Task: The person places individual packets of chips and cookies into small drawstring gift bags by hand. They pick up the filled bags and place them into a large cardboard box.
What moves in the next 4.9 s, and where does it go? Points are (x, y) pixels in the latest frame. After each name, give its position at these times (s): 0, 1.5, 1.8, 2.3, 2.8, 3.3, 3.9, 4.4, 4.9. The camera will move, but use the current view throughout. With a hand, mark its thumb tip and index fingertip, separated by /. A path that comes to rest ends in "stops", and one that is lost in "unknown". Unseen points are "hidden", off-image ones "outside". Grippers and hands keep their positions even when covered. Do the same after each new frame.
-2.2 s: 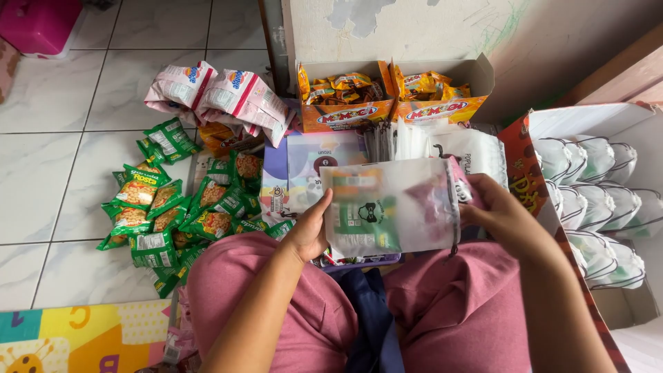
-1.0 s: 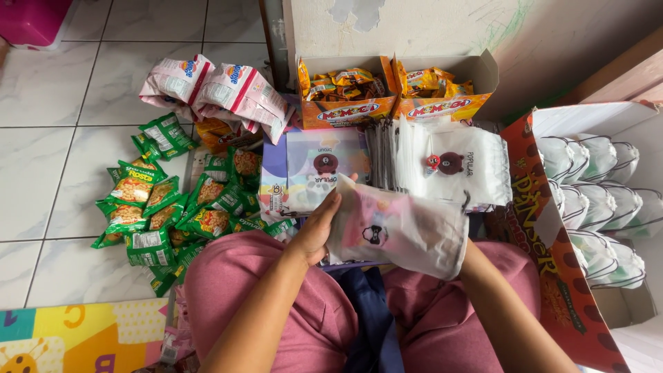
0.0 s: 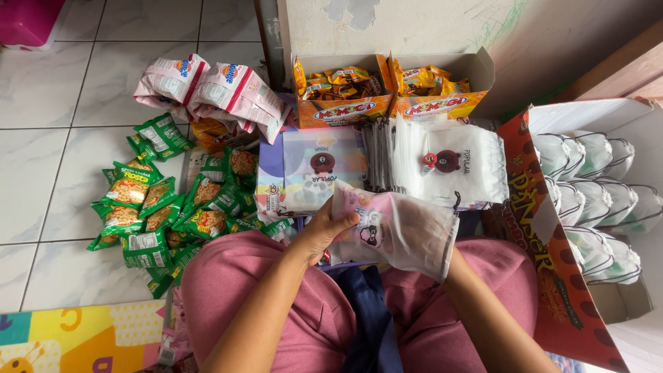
translucent drawstring gift bag with bear print: (394, 230) (371, 176) (381, 191) (376, 199) (374, 198) (373, 197) (375, 197) (367, 189) (354, 167)
pink Hello Panda cookie packet: (365, 224) (336, 178) (347, 188) (349, 193) (346, 191) (347, 189) (348, 188) (339, 181) (326, 173)
red lollipop: (429, 160) (480, 146) hidden hidden hidden (371, 230) (371, 231) (365, 218) (362, 196)
left hand: (361, 217)/(356, 197) (328, 191)/(328, 177) (337, 198)/(340, 187) (344, 198)/(341, 187) (342, 193)/(341, 187) (342, 192)/(342, 185) (340, 190)/(338, 185) (336, 185)/(334, 181) (320, 183)/(319, 183)
right hand: (394, 205)/(384, 197) (481, 155)/(477, 136) (442, 207)/(433, 206) (410, 215)/(403, 220) (384, 237)/(392, 222) (411, 224)/(403, 225) (411, 231)/(397, 229) (399, 209)/(411, 188) (332, 236)/(332, 223)

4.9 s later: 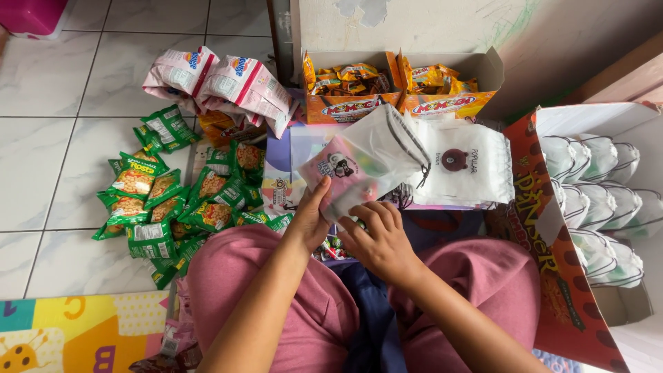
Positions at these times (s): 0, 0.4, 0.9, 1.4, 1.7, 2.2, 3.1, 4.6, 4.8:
translucent drawstring gift bag with bear print: (363, 164) (355, 157) (363, 156) (369, 168) (377, 185) (354, 147) (332, 171) (333, 177) (333, 177)
pink Hello Panda cookie packet: (333, 169) (327, 168) (333, 172) (333, 176) (344, 188) (330, 167) hidden hidden hidden
left hand: (328, 179)/(326, 179) (325, 174)/(323, 172) (327, 179)/(322, 163) (322, 190)/(332, 165) (336, 196)/(335, 171) (315, 172)/(282, 147) (313, 220)/(323, 198) (274, 231)/(275, 231) (273, 232)/(277, 232)
right hand: (340, 231)/(340, 218) (347, 235)/(347, 233) (345, 226)/(347, 236) (421, 230)/(437, 215) (405, 210)/(426, 204) (400, 139)/(396, 122) (359, 212)/(346, 202) (384, 229)/(392, 230) (387, 229)/(394, 231)

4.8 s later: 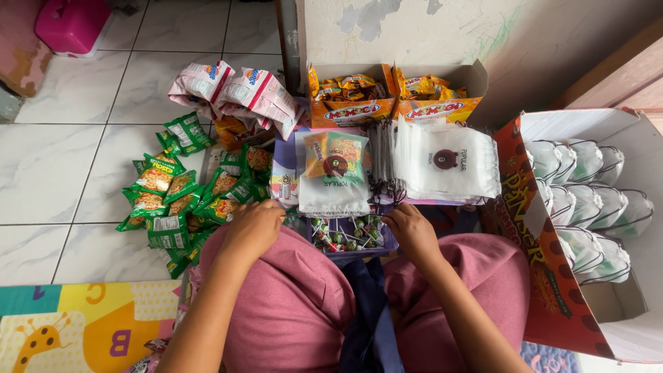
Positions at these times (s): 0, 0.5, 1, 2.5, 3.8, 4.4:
translucent drawstring gift bag with bear print: (334, 172) (334, 172) (330, 163) (445, 153) (621, 248) (604, 244)
left hand: (278, 220)/(282, 222) (252, 209)/(257, 207) (319, 211)/(334, 183) (330, 202)/(328, 182) (543, 303)/(579, 302) (548, 307)/(579, 304)
right hand: (382, 219)/(389, 222) (417, 208)/(424, 210) (347, 210)/(327, 168) (505, 138)/(474, 150) (654, 257)/(645, 259) (596, 280)/(591, 266)

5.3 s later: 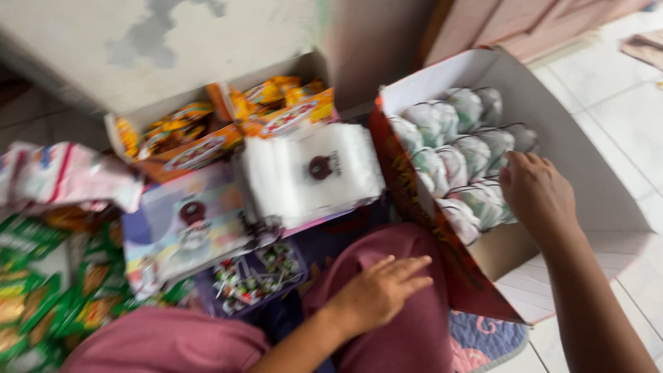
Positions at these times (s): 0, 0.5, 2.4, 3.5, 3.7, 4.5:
green Garuda Rosta snack packet: (13, 240) (13, 240) (47, 274) (8, 268) (8, 268) hidden
green Garuda Rosta snack packet: outside outside outside (29, 274) (72, 262) (36, 289)
left hand: (403, 293)/(431, 279) (69, 290)/(78, 281) (82, 272)/(52, 265) (30, 274)/(14, 255) (82, 273)/(72, 249) (22, 308)/(15, 282)
right hand: (507, 172)/(507, 158) (207, 293)/(186, 267) (225, 347)/(216, 337) (232, 336)/(221, 328) (235, 337)/(219, 328) (234, 336)/(217, 333)

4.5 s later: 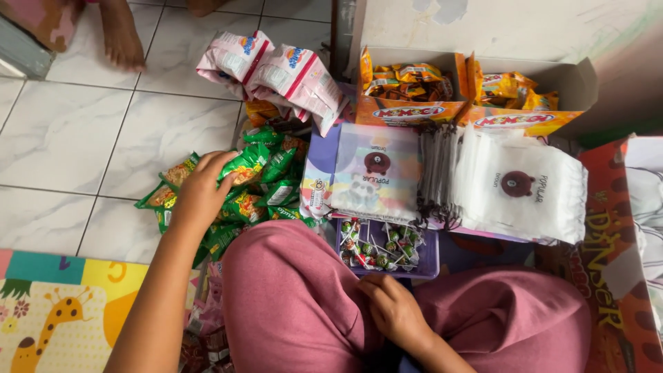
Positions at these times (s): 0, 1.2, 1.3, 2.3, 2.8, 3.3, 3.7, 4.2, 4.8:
green Garuda Rosta snack packet: (243, 166) (451, 269) (452, 269) (465, 289) (433, 257) (433, 259) (432, 262) (438, 264) (531, 178)
left hand: (232, 176)/(236, 153) (424, 246)/(413, 258) (425, 248)/(415, 258) (424, 275)/(440, 264) (440, 262)/(429, 242) (441, 261)/(429, 240) (436, 265)/(427, 244) (443, 277)/(428, 258) (332, 271)/(345, 257)
right hand: (373, 295)/(360, 284) (500, 241)/(497, 244) (500, 240)/(496, 243) (482, 244)/(478, 248) (472, 256)/(485, 218) (436, 263)/(443, 256) (435, 266)/(445, 259) (438, 270)/(450, 261) (528, 186)/(557, 166)

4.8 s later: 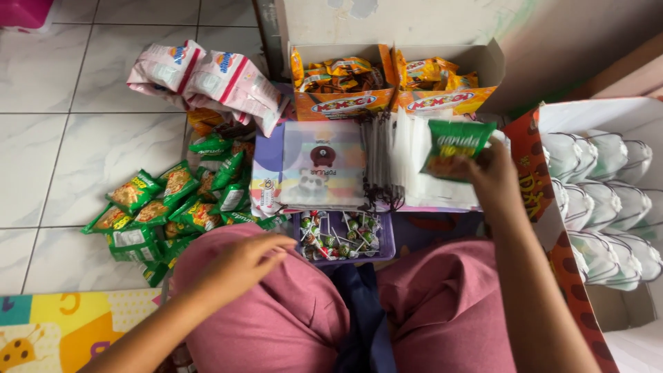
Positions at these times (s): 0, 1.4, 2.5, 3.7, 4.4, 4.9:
green Garuda Rosta snack packet: (456, 150) (445, 115) stops
pink Hello Panda cookie packet: hidden outside (112, 275) stops
brown Hello Panda cookie packet: hidden hidden outside (149, 295) (373, 254) (368, 260)
left hand: (282, 262)/(294, 246) (156, 366)/(112, 361) outside (116, 320)/(103, 309) (349, 279)/(342, 237) (348, 240)/(346, 249)
right hand: (453, 157)/(476, 137) (447, 228)/(440, 212) (434, 237)/(422, 226) (416, 240)/(404, 229) (398, 237)/(389, 219) (395, 230)/(392, 233)

